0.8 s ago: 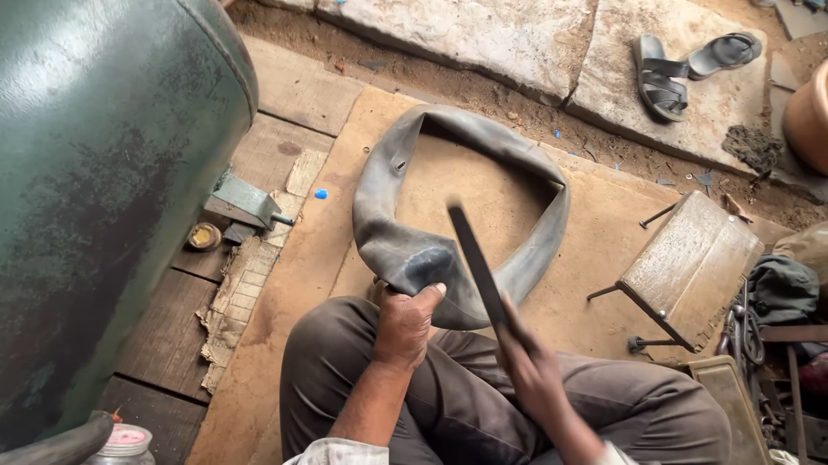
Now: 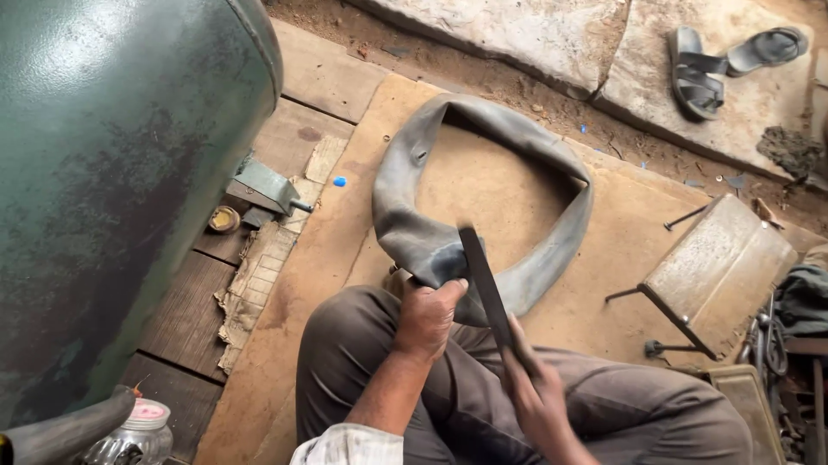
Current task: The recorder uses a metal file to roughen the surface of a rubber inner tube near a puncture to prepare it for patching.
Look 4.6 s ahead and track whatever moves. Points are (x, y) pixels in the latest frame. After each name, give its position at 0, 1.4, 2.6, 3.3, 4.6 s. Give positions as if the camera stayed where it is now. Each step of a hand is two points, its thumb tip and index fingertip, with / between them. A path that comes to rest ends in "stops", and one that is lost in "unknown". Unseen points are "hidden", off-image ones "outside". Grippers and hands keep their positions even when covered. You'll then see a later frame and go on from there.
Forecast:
flat metal file: (490, 297) (454, 204) (495, 252) (532, 248) (520, 261)
grey rubber inner tube: (419, 240) (413, 242) (444, 229) (439, 244) (428, 235)
left hand: (462, 279)/(459, 257) (461, 279)/(462, 264) (418, 238)/(441, 232) (411, 239)/(436, 235) (420, 239)/(440, 245)
right hand: (506, 356)/(507, 317) (476, 278)/(481, 241) (510, 292)/(500, 292) (533, 293)/(540, 273) (475, 244)/(462, 246)

